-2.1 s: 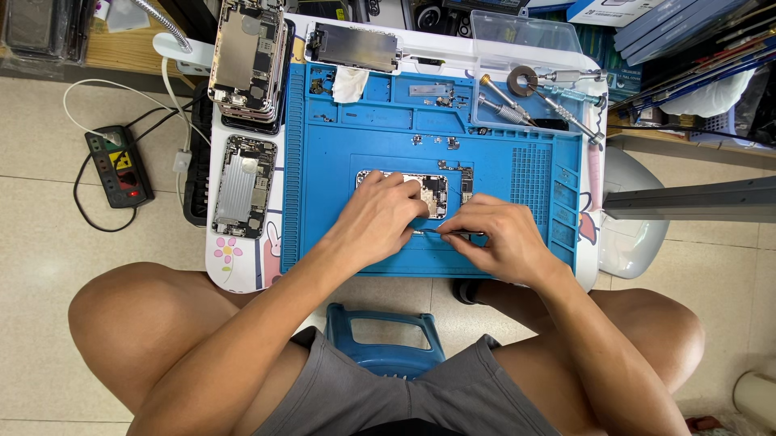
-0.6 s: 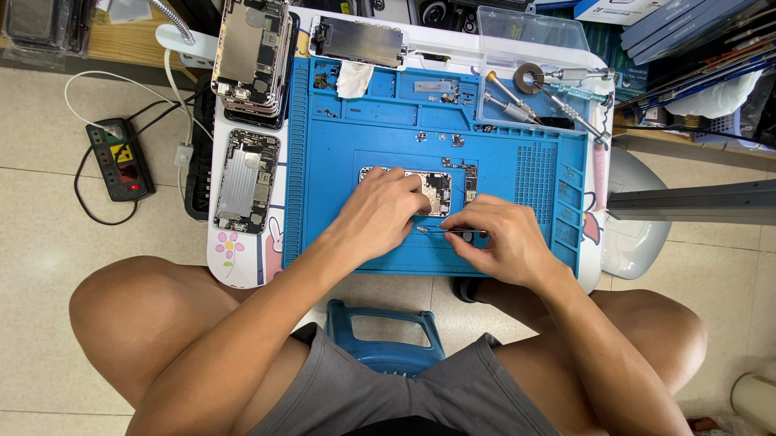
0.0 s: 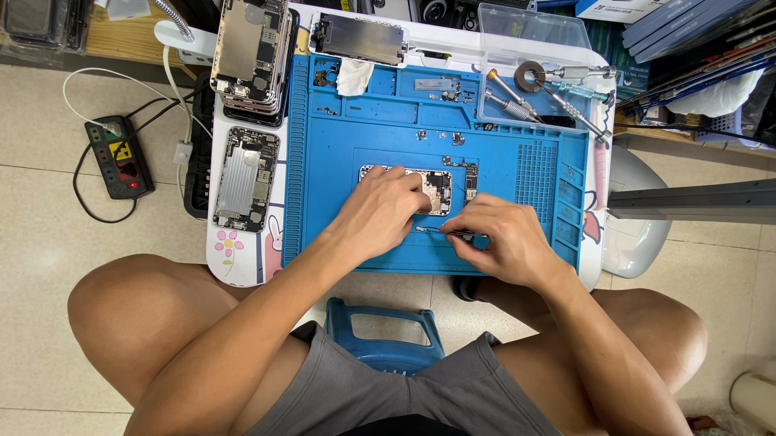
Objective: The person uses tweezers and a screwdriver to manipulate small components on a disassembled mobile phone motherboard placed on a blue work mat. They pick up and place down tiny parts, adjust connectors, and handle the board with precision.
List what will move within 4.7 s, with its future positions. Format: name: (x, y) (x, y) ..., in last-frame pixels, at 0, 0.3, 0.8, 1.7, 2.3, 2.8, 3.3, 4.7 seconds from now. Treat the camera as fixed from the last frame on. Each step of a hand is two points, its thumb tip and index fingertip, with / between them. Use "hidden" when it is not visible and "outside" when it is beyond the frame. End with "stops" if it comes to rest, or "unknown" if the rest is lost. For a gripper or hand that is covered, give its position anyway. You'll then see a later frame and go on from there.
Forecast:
metal tweezers: (456, 231) (457, 232) (460, 232) (558, 168) (554, 176) (588, 155) stops
light blue precision screwdriver: (580, 91) (580, 91) (580, 91) (580, 91) (580, 91) (580, 91) (594, 90) (536, 168)
left hand: (410, 219)/(420, 213) (411, 220)/(421, 213) (412, 220)/(420, 214) (419, 213)/(424, 200) (423, 211)/(436, 182) (425, 212)/(428, 196) (427, 190)/(424, 192) (437, 190)/(433, 185)
right hand: (453, 234)/(448, 233) (452, 234)/(448, 234) (452, 233)/(447, 233) (538, 174)/(532, 164) (525, 189)/(519, 185) (563, 163)/(561, 162) (609, 103)/(617, 104) (527, 166)/(529, 163)

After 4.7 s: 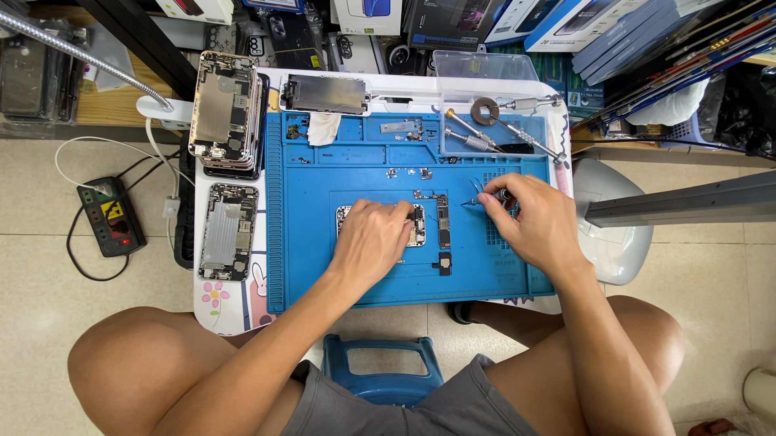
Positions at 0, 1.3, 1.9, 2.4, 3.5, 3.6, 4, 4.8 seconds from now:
light blue precision screwdriver: (492, 199) (491, 201) (489, 201) (489, 201) (491, 201) (492, 199) (501, 192) (541, 125)
small black flex cable component: (416, 216) hidden hidden hidden (408, 216) (409, 216) (416, 212) (401, 195)
left hand: (408, 224)/(405, 220) (406, 218)/(409, 220) (406, 219)/(408, 224) (414, 222)/(411, 227) (395, 222)/(397, 227) (399, 224)/(399, 227) (407, 216)/(409, 216) (398, 208)/(402, 197)
right hand: (485, 196)/(487, 193) (481, 199)/(483, 197) (481, 198)/(483, 197) (480, 198)/(483, 197) (483, 199)/(485, 195) (484, 199)/(485, 195) (495, 194)/(491, 191) (539, 134)/(543, 119)

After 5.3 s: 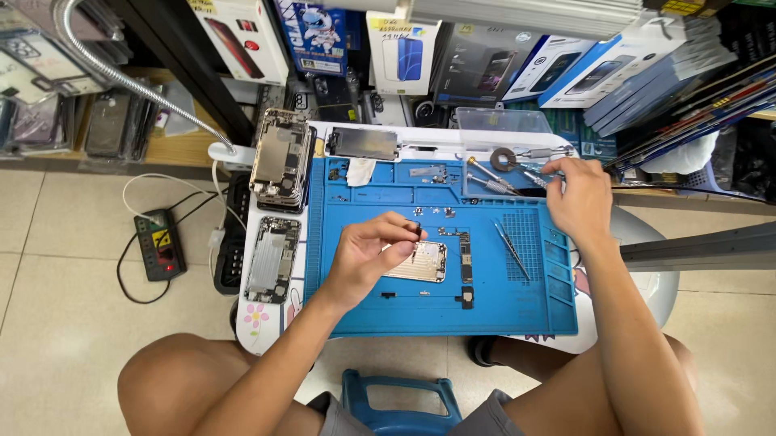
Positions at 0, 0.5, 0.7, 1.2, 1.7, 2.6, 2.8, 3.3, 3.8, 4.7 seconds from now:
metal tweezers: (513, 252) hidden hidden hidden hidden (517, 230) (468, 203) (376, 191) (384, 180) (565, 242)
small black flex cable component: (417, 231) (446, 235) (459, 230) (461, 221) (462, 231) (459, 247) (441, 249) (449, 268) (445, 258) (467, 269)
white cleaning cloth: (360, 172) (360, 172) (360, 172) (360, 172) (360, 172) (360, 172) (360, 172) (360, 172) (357, 167) (525, 217)
left hand: (416, 246)/(420, 240) (443, 246)/(448, 237) (452, 234)/(460, 220) (452, 226)/(462, 214) (456, 233)/(464, 226) (457, 255)/(460, 241) (441, 259)/(444, 249) (453, 264)/(461, 253) (452, 253)/(459, 242) (472, 273)/(475, 270)
right hand: (557, 181)/(548, 176) (456, 244)/(448, 231) (468, 229)/(466, 229) (471, 223)/(467, 224) (470, 230)/(466, 232) (509, 234)/(511, 227) (473, 209)/(468, 199) (375, 196)/(370, 189) (380, 182)/(376, 179) (560, 242)/(559, 233)

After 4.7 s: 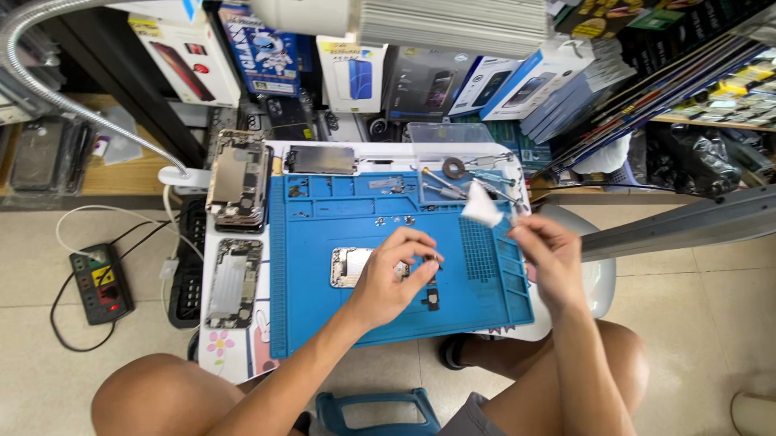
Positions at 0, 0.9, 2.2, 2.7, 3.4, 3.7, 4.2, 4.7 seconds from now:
metal tweezers: (519, 226) (464, 264) (454, 258) (451, 260) (447, 258) (450, 262) (451, 283) (464, 281)
small black flex cable component: (433, 260) (429, 253) (423, 254) (421, 255) (418, 253) (425, 259) (430, 263) (435, 268)
white cleaning cloth: (481, 207) (442, 260) (437, 270) (435, 269) (433, 266) (432, 264) (437, 276) (442, 282)
left hand: (438, 263)/(440, 260) (434, 255)/(441, 253) (425, 257)/(432, 252) (424, 259)/(430, 254) (424, 258)/(430, 256) (421, 258)/(432, 253) (428, 274)/(437, 275) (433, 275)/(440, 271)
right hand: (515, 226)/(513, 218) (461, 267)/(456, 266) (455, 258)/(447, 254) (452, 260)/(443, 255) (451, 257)/(443, 250) (451, 262)/(444, 256) (460, 276)/(448, 277) (467, 271)/(458, 275)

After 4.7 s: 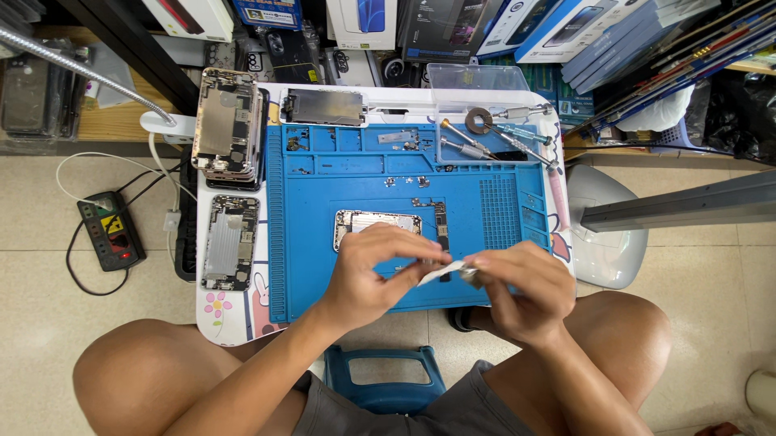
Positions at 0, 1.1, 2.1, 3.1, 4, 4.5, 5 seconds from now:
metal tweezers: (474, 271) (310, 124) (444, 231) (437, 238) stops
small black flex cable component: (441, 256) (377, 214) (422, 219) (419, 226) stops
white cleaning cloth: (449, 271) (290, 136) (305, 132) stops
left hand: (438, 263)/(446, 260) (387, 223)/(383, 197) (428, 229)/(429, 217) (420, 236)/(426, 234) (416, 240)/(424, 235) stops
right hand: (478, 260)/(468, 264) (313, 131)/(308, 123) (459, 231)/(434, 223) (431, 236)/(422, 234) stops

